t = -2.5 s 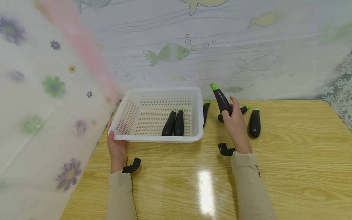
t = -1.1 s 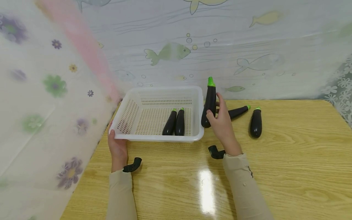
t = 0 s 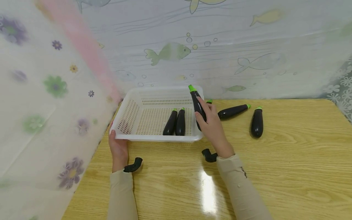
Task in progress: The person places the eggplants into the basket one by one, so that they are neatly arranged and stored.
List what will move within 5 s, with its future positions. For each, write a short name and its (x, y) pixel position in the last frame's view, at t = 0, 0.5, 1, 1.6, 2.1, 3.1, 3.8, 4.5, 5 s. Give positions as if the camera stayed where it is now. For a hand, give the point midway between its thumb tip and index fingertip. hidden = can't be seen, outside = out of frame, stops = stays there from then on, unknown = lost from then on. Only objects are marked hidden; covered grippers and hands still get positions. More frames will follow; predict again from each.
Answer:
dark eggplant with green stem: (198, 108) (198, 107) (195, 106) (191, 109) (190, 114) (190, 117) (189, 121) stops
right hand: (195, 105) (195, 106) (189, 109) (183, 118) (184, 122) (183, 127) (186, 126) (189, 117) (205, 107)

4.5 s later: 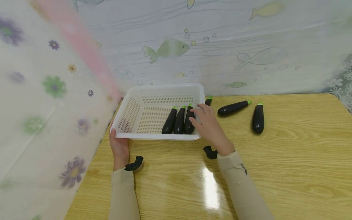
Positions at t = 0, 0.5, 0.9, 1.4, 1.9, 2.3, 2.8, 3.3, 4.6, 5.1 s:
dark eggplant with green stem: (208, 103) (208, 103) (208, 103) (208, 103) (209, 112) (209, 110) (208, 110) (211, 106) (207, 92) (194, 95)
right hand: (189, 115) (205, 104) (205, 109) (201, 114) (201, 119) (203, 118) (208, 115) (212, 106) (212, 97) (199, 98)

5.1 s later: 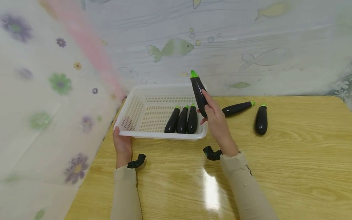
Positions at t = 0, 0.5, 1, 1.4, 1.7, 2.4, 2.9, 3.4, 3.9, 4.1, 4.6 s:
dark eggplant with green stem: (199, 94) (192, 98) (182, 99) (168, 105) (169, 106) (165, 106) (147, 118) stops
right hand: (203, 97) (195, 102) (183, 99) (169, 106) (170, 107) (168, 110) (168, 111) (168, 110) (171, 108) (171, 109) (183, 108)

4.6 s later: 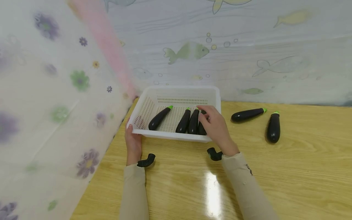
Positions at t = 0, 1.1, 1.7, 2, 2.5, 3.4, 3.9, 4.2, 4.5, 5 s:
dark eggplant with green stem: (248, 114) (248, 114) (248, 114) (247, 115) (241, 116) (228, 121) (230, 119) (232, 114) (236, 110) (240, 104)
right hand: (196, 110) (226, 106) (245, 106) (243, 108) (236, 113) (228, 115) (231, 113) (234, 110) (238, 106) (245, 99)

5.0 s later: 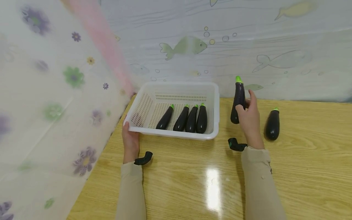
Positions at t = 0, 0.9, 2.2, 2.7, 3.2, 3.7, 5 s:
dark eggplant with green stem: (238, 101) (231, 92) (189, 97) (190, 98) (187, 100) (184, 103) (174, 115)
right hand: (244, 96) (231, 91) (182, 109) (181, 110) (178, 109) (175, 112) (172, 117)

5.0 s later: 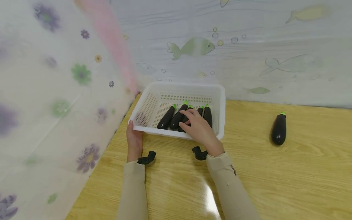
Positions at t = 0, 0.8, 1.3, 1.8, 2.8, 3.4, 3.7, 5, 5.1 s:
dark eggplant with green stem: (279, 129) (279, 129) (279, 129) (279, 129) (279, 129) (281, 127) (275, 124) (270, 107) (269, 107)
right hand: (178, 117) (199, 113) (217, 111) (240, 107) (295, 108) (282, 116) (271, 118) (269, 103) (268, 102)

